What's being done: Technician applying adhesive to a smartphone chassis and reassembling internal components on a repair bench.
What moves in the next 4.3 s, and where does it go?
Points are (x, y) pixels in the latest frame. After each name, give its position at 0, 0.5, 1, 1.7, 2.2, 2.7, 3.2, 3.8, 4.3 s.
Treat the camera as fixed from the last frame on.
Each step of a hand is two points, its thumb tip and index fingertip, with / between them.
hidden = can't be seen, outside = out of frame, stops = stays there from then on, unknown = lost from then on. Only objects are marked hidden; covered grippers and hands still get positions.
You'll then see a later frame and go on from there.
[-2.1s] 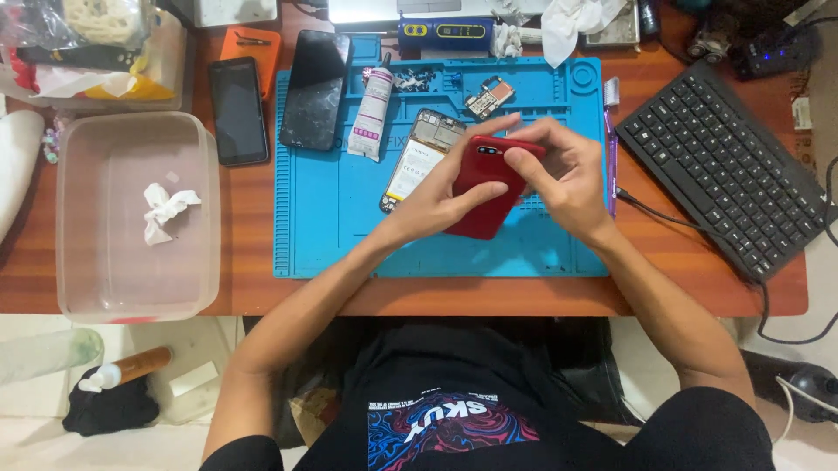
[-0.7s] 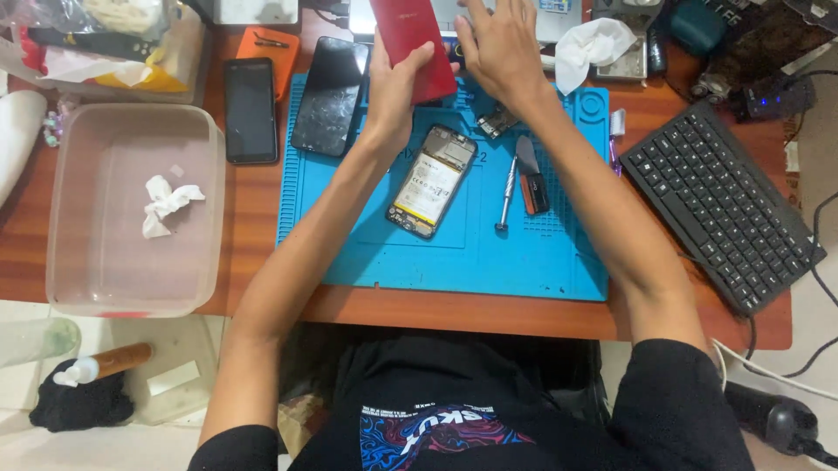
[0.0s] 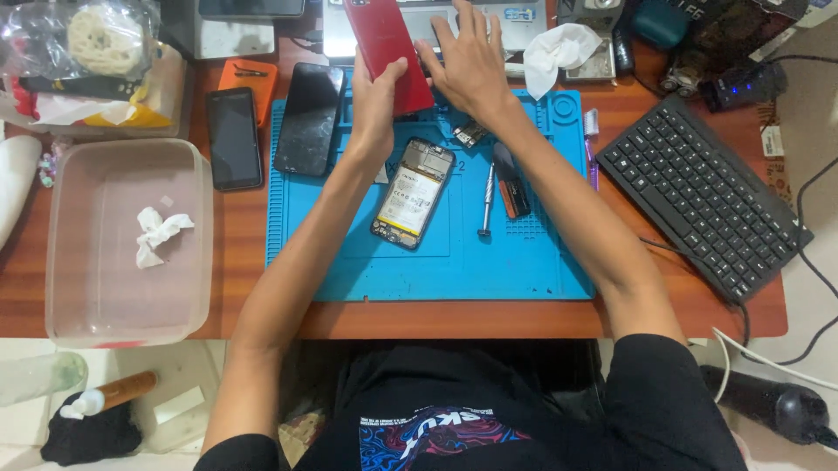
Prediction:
red phone back cover: (389, 50) (367, 69) (373, 71) (386, 61) (387, 67) (386, 67) (383, 64) (450, 59) (469, 95)
left hand: (403, 58)/(379, 35) (384, 77)/(364, 49) (389, 82)/(370, 54) (403, 69)/(382, 42) (403, 72)/(383, 45) (401, 73)/(378, 44) (399, 78)/(376, 41) (416, 101)/(422, 69) (430, 142)/(436, 94)
right hand: (418, 44)/(432, 19) (419, 46)/(432, 27) (416, 45)/(431, 23) (419, 43)/(431, 22) (420, 43)/(433, 24) (418, 43)/(434, 10) (424, 25)/outside (469, 15)/outside (511, 73)/(516, 65)

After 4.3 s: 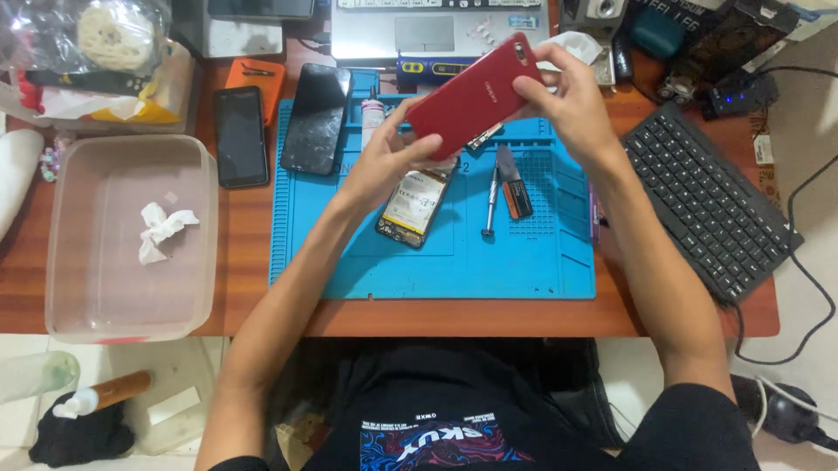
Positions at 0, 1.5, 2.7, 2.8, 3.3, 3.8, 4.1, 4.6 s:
red phone back cover: (474, 98) (428, 107) (443, 104) (444, 106) (443, 133) (429, 146) stops
small phone circuit board: (486, 136) (486, 136) (486, 136) (486, 136) (486, 136) (479, 133) (478, 134) (507, 123)
left hand: (436, 143)/(442, 97) (421, 127)/(413, 95) (469, 173)/(455, 123) (470, 173)/(455, 123) (436, 134)/(419, 108) (429, 142)/(407, 108) (435, 145)/(420, 109) (433, 146)/(406, 112)
right hand: (515, 78)/(520, 71) (468, 170)/(473, 151) (480, 161)/(486, 136) (480, 159)/(484, 136) (446, 203)/(451, 170) (489, 143)/(495, 118) (471, 155)/(480, 115) (518, 118)/(526, 107)

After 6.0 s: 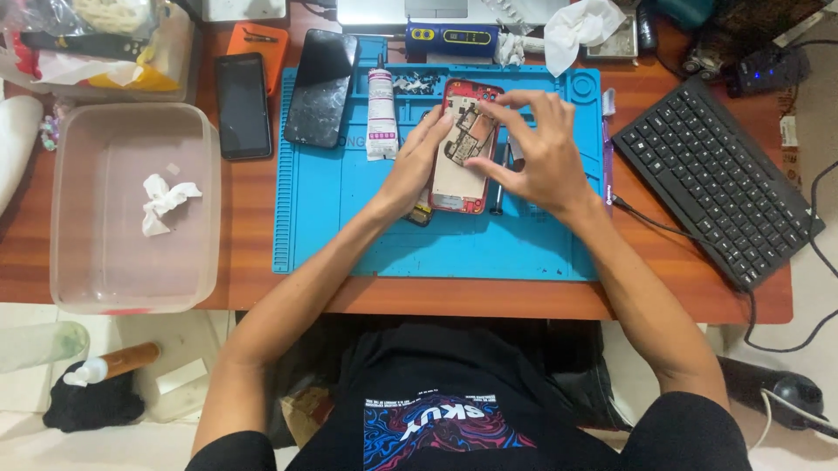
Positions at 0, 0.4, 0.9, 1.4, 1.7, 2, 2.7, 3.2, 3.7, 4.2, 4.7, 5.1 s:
red phone back cover: (466, 147) (469, 148) (470, 155) (473, 159) (470, 164) (470, 166) (474, 173) (471, 171) (468, 171) (442, 147) (328, 148) (286, 168)
small phone circuit board: (470, 135) (475, 146) (482, 122) (484, 121) (480, 124) (481, 128) (484, 133) (479, 130) (475, 131) (448, 104) (321, 108) (271, 134)
left hand: (459, 114)/(449, 105) (456, 111)/(453, 98) (447, 114)/(474, 107) (460, 123)/(455, 107) (466, 130)/(482, 113) (464, 130)/(480, 113) (467, 132)/(489, 117) (472, 125)/(489, 110) (476, 131)/(487, 116) (440, 107)/(456, 106) (317, 109)/(311, 111) (265, 131)/(262, 130)
right hand: (468, 156)/(479, 104) (479, 144)/(484, 121) (499, 116)/(510, 104) (501, 114)/(509, 104) (494, 121)/(502, 104) (516, 110)/(506, 102) (503, 119)/(497, 117) (487, 128)/(489, 110) (482, 133)/(485, 118) (467, 113)/(471, 91) (341, 106)/(342, 87) (288, 128)/(289, 112)

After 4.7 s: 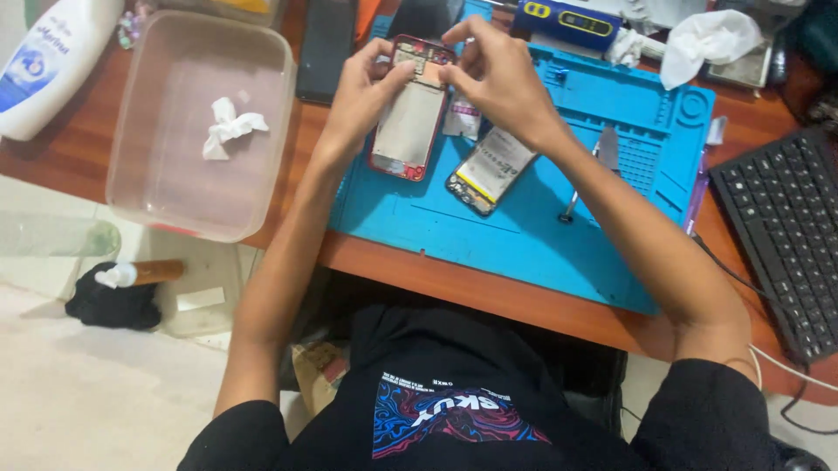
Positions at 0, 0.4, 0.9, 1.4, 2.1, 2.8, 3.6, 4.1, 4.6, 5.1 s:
red phone back cover: (411, 110) (361, 121) (351, 91) (243, 70) (230, 80) stops
small phone circuit board: (422, 65) (362, 81) (325, 55) (200, 56) (189, 70) (196, 68) stops
small crumpled white tissue: (232, 127) (232, 127) (232, 127) (232, 127) (219, 146) (384, 100) (614, 82) (618, 93) stops
black phone chassis: (495, 164) (495, 164) (495, 164) (495, 164) (495, 164) (495, 164) (512, 163) (510, 159) (510, 157) (520, 155)
white phone battery with yellow edges: (492, 166) (492, 166) (492, 166) (492, 166) (492, 166) (492, 166) (508, 175) (504, 172) (516, 160) (519, 156)
left hand: (414, 66)/(406, 66) (353, 76)/(348, 75) (324, 63)/(313, 62) (211, 61)/(191, 62) (241, 147)/(208, 128) (391, 109)/(395, 81) (533, 137)/(538, 103) (524, 144)/(516, 104) (532, 170)/(522, 107) (534, 176)/(512, 102)
right hand: (439, 68)/(446, 47) (377, 78)/(382, 61) (339, 110)/(355, 40) (258, 106)/(234, 27) (233, 102)/(188, 34) (431, 95)/(433, 77) (621, 105)/(644, 84) (568, 136)/(569, 130) (547, 150)/(546, 144) (548, 148)/(546, 143)

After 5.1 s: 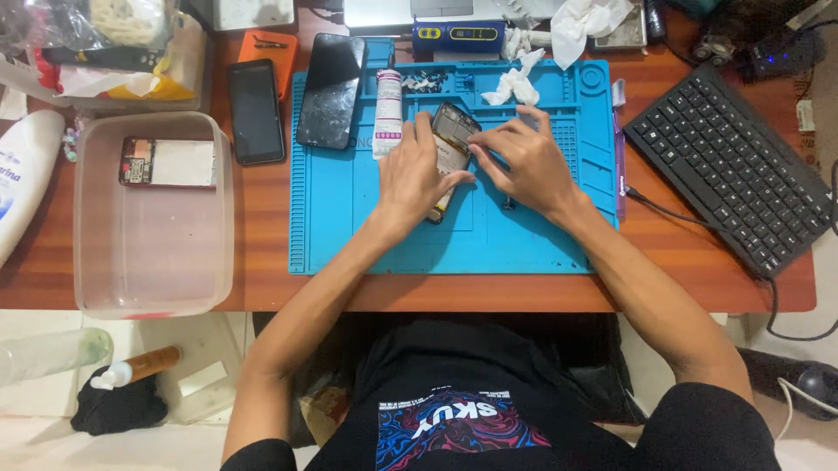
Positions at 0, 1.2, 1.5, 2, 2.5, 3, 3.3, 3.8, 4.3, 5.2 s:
black phone chassis: (448, 161) (438, 132) (438, 134) (441, 135) (435, 135) (435, 134) (432, 138) (434, 133) stops
white phone battery with yellow edges: (448, 162) (438, 145) (440, 147) (444, 143) (439, 144) (439, 143) (438, 133) (455, 125) (512, 98) (482, 113)
left hand: (471, 175)/(430, 117) (414, 107)/(455, 109) (419, 122)/(409, 101) (422, 120)/(412, 98) (437, 120)/(430, 88) (429, 121)/(435, 92) (424, 120)/(432, 93) (400, 104)/(468, 129) (442, 120)/(459, 111) (436, 119)/(448, 107)
right hand: (473, 148)/(471, 144) (445, 179)/(450, 149) (440, 183)/(440, 158) (449, 181)/(445, 180) (434, 179)/(435, 183) (430, 186)/(447, 192) (446, 168)/(462, 181) (494, 137)/(477, 146) (542, 108)/(526, 84) (485, 142)/(483, 125)

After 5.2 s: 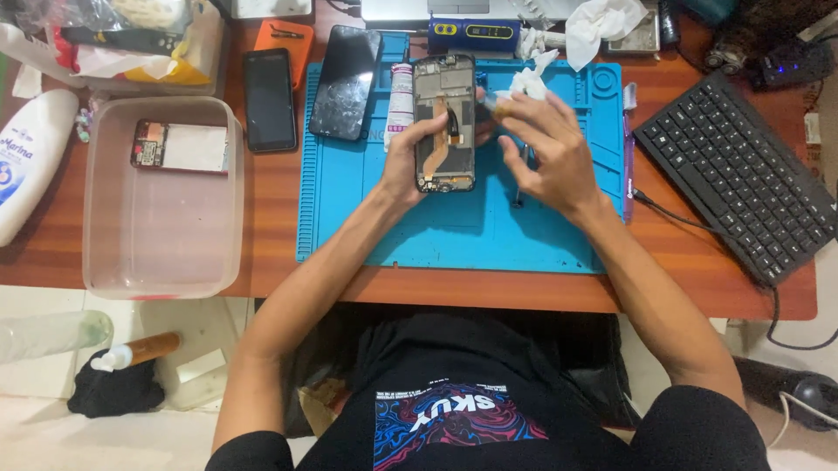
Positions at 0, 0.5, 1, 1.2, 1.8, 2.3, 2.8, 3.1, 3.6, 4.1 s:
black phone chassis: (445, 123) (442, 117) (448, 118) (444, 122) (468, 99) (464, 97) (383, 70) (289, 68) (261, 86) (270, 98)
white phone battery with yellow edges: (495, 107) (487, 92) (481, 91) (471, 93) (453, 112) (442, 124) (377, 112) (254, 101) (172, 143) (192, 145)
left hand: (448, 113)/(460, 103) (448, 109)/(455, 99) (454, 106)/(462, 112) (439, 100)/(457, 120) (428, 98)/(435, 70) (434, 102)/(437, 79) (362, 98)/(374, 91) (215, 110)/(211, 113) (153, 157)/(135, 151) (173, 157)/(162, 149)
right hand: (495, 138)/(494, 121) (478, 143)/(490, 135) (472, 157)/(471, 148) (469, 154)/(462, 144) (497, 127)/(494, 128) (496, 114)/(485, 113) (420, 95)/(410, 102) (328, 85)/(326, 91) (297, 98)/(300, 102) (305, 106)/(308, 108)

